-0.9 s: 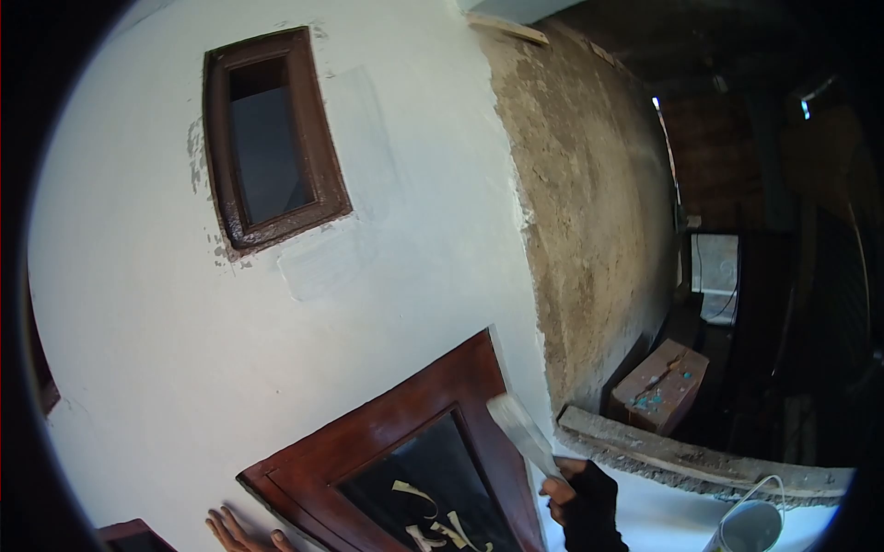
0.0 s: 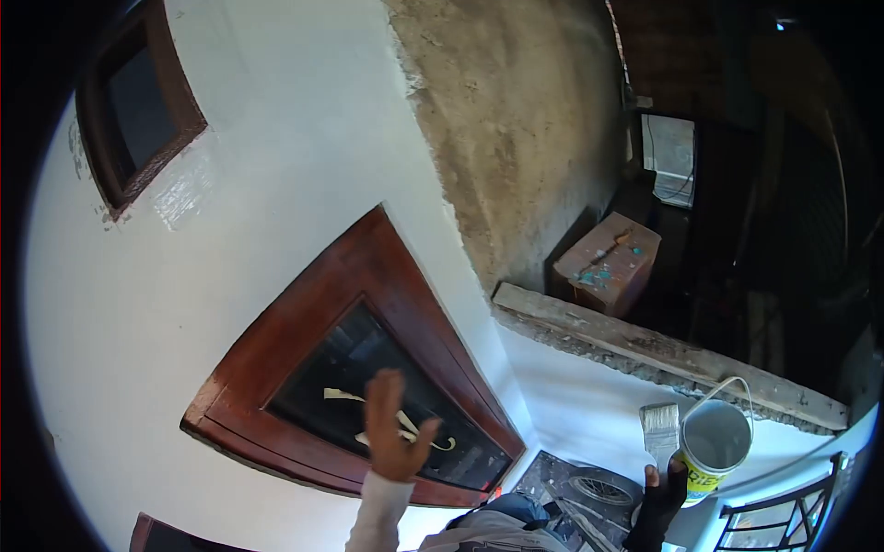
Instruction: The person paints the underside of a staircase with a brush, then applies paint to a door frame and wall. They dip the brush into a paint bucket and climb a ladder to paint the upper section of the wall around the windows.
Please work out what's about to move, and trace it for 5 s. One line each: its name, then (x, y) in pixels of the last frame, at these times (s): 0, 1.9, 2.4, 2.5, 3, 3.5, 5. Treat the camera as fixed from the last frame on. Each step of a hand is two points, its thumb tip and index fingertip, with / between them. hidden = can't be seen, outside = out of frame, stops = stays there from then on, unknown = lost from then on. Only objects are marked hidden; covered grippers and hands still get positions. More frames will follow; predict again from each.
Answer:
wide paintbrush with white paint: (662, 439) hidden hidden hidden (574, 379) (163, 242) (167, 193)

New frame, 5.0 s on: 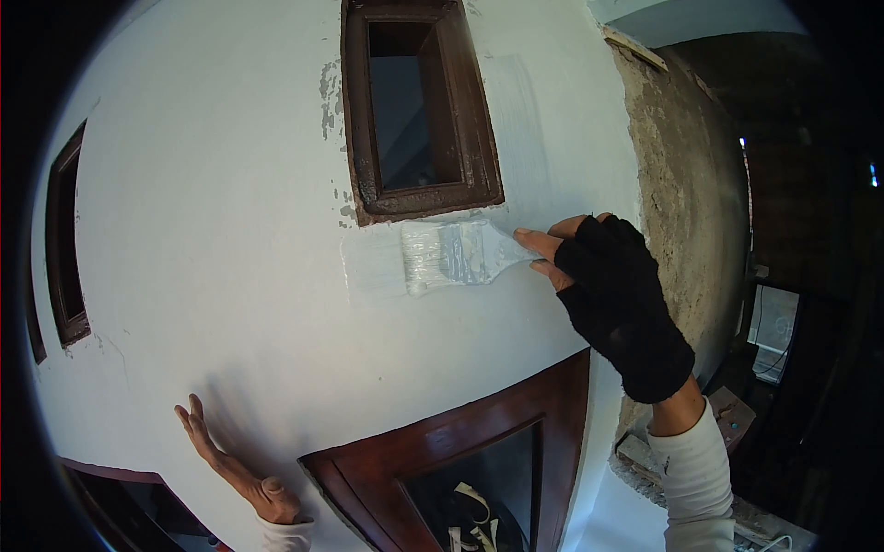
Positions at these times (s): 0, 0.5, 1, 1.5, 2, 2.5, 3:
wide paintbrush with white paint: (474, 253) (493, 251) (515, 246) (530, 243) (544, 241) (553, 240) (580, 229)
right hand: (552, 268)/(534, 235) (569, 267)/(554, 234) (585, 262)/(573, 232) (599, 263)/(589, 231) (612, 262)/(602, 233) (618, 259)/(609, 232) (639, 258)/(633, 230)

